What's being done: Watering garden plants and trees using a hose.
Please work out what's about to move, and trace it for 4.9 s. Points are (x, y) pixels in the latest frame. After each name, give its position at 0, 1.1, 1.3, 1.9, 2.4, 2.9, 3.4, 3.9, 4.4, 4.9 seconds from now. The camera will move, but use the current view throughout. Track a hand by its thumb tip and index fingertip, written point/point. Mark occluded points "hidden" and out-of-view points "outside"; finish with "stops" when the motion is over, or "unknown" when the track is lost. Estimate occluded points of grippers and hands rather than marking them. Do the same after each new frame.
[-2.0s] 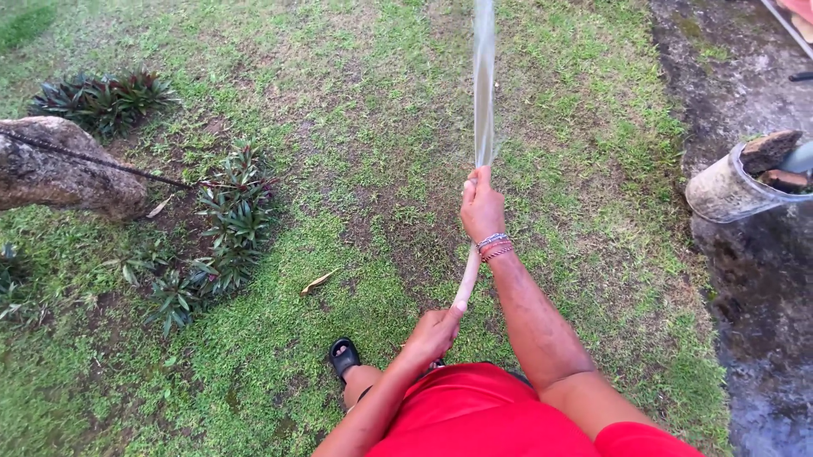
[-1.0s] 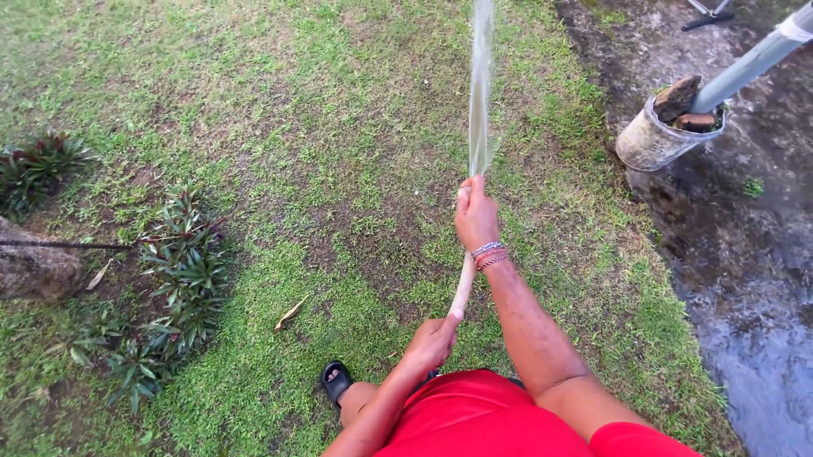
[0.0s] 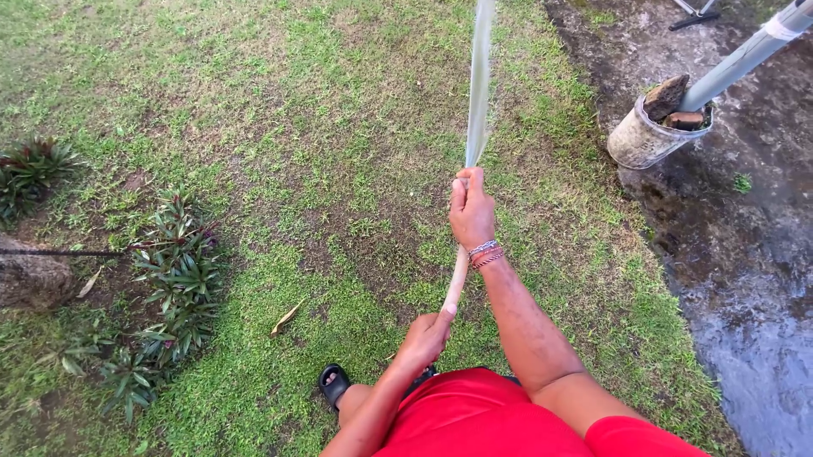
white garden hose: (460, 274) (467, 287) (470, 287) (470, 289) (465, 284) (461, 282) (438, 285) (370, 305) (314, 322) (225, 399)
left hand: (450, 309)/(446, 340) (455, 316)/(453, 348) (457, 317)/(455, 347) (459, 317)/(456, 349) (456, 315)/(453, 346) (452, 314)/(451, 344) (436, 323)/(438, 349) (387, 341)/(403, 366) (340, 350)/(359, 373) (253, 424)/(286, 442)
right hand: (459, 184)/(461, 175) (463, 211)/(463, 206) (469, 207)/(469, 202) (471, 204)/(471, 198) (459, 191)/(460, 186) (456, 187)/(457, 182) (418, 206)/(420, 199) (304, 264)/(304, 260) (237, 292)/(237, 288) (134, 397)/(140, 384)

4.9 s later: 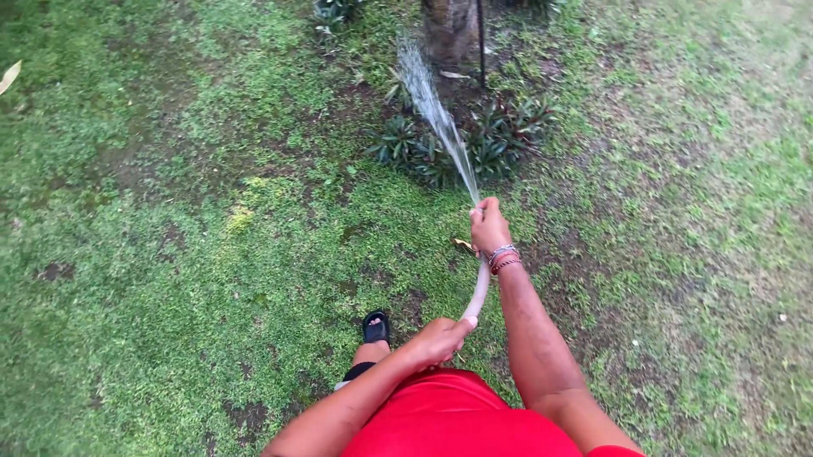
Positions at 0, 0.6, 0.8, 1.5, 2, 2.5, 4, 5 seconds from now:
white garden hose: (481, 287) (340, 256) (316, 262) (225, 232) (72, 211) outside outside (31, 420)
left hand: (468, 319)/(457, 350) (339, 292)/(344, 323) (321, 299)/(329, 328) (245, 268)/(258, 296) (117, 243)/(149, 265) (21, 230)/(72, 247) outside outside
right hand: (467, 212)/(474, 211) (299, 187)/(304, 182) (270, 200)/(271, 195) (149, 191)/(146, 188) outside outside outside (58, 325)/(64, 322)

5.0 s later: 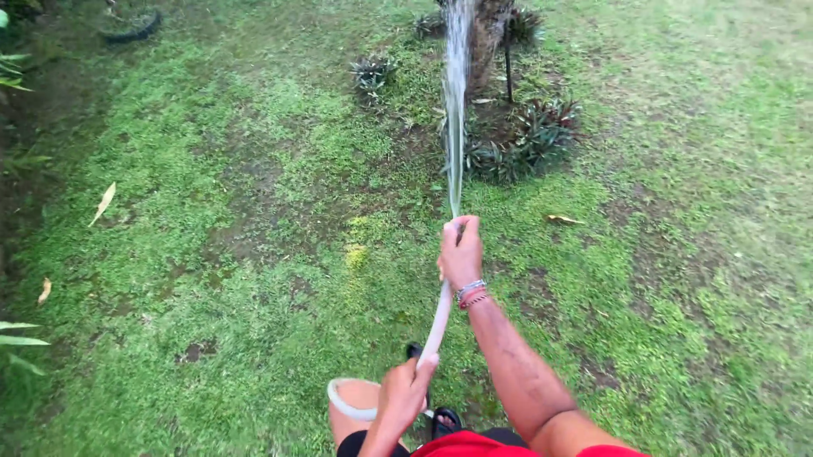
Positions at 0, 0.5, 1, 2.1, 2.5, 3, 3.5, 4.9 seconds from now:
white garden hose: (441, 317) (465, 363) outside outside outside outside outside outside
left hand: (430, 362)/(421, 384) (458, 403)/(454, 428) outside outside outside outside outside outside
right hand: (447, 231)/(455, 223) (470, 256)/(479, 244) (289, 409)/(303, 391) outside outside outside outside outside/(561, 454)

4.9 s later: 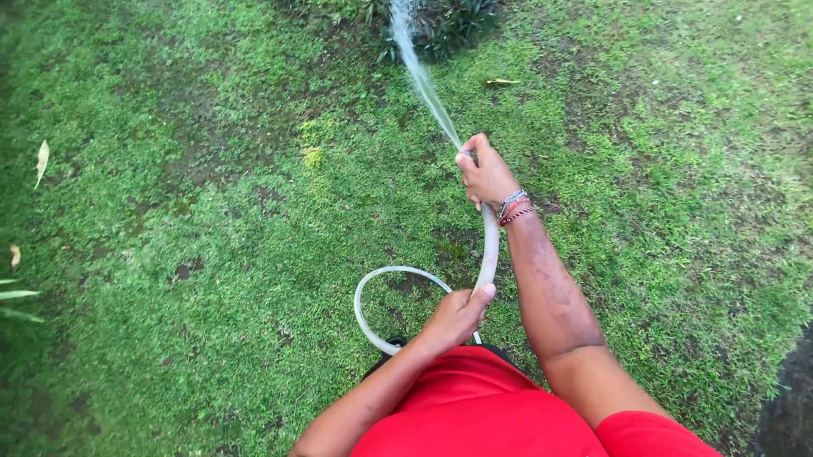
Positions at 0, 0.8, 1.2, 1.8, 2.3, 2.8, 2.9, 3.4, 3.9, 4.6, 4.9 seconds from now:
white garden hose: (490, 249) (487, 234) (518, 251) (553, 308) (579, 298) (621, 332) (634, 341) (691, 390) (647, 445) outside outside
left hand: (487, 287)/(480, 322) (478, 271)/(469, 307) (500, 285)/(482, 317) (524, 335)/(504, 358) (553, 321)/(523, 345) (592, 348)/(564, 366) (604, 355)/(575, 371) (647, 400)/(617, 411) (613, 451)/outside outside outside
right hand: (461, 157)/(464, 151) (472, 143)/(479, 138) (531, 153)/(539, 151) (598, 216)/(606, 215) (645, 215)/(655, 213) (682, 267)/(691, 267) (707, 280)/(712, 279) (774, 339)/(780, 343) (731, 409)/(739, 412) outside outside

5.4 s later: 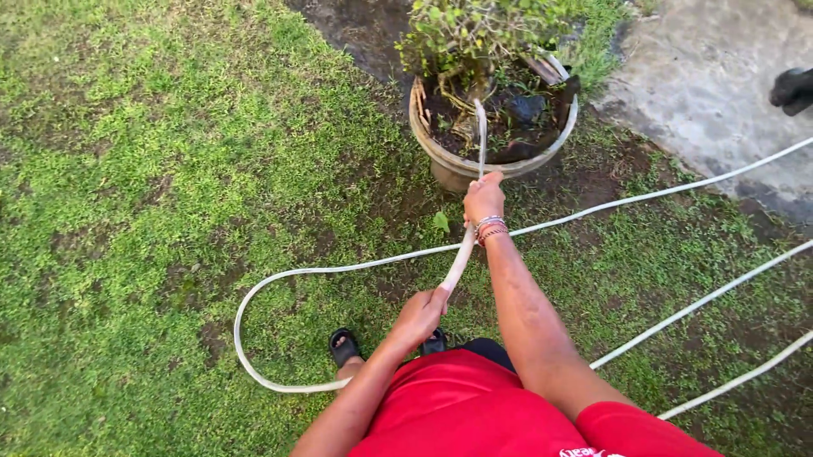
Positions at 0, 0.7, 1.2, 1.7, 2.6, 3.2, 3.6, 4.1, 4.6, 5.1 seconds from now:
white garden hose: (461, 258) (472, 274) (450, 279) (378, 287) outside (276, 437) outside outside outside outside
left hand: (441, 290)/(443, 316) (468, 313)/(476, 339) (462, 314)/(474, 340) (396, 329)/(419, 350) outside (318, 453)/(346, 455) outside outside outside outside
right hand: (478, 185)/(483, 183) (440, 209)/(441, 206) (387, 218)/(386, 216) (327, 228)/(323, 246) outside (174, 416)/(188, 433) outside outside outside outside

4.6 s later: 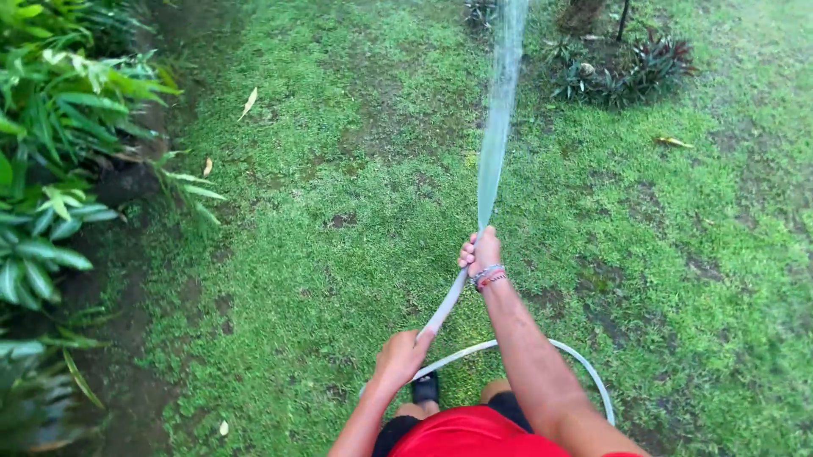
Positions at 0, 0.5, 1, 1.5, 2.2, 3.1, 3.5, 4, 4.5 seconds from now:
white garden hose: (448, 302) (428, 231) (460, 123) (456, 104) (373, 31) outside outside outside outside
left hand: (428, 335)/(419, 357) (409, 253)/(401, 272) (448, 143)/(439, 164) (448, 116)/(445, 143) (371, 47)/(370, 68) outside/(339, 9) outside outside outside
right hand: (491, 228)/(476, 236) (467, 181)/(455, 187) (479, 70)/(470, 79) (454, 60)/(450, 70) outside outside outside outside outside

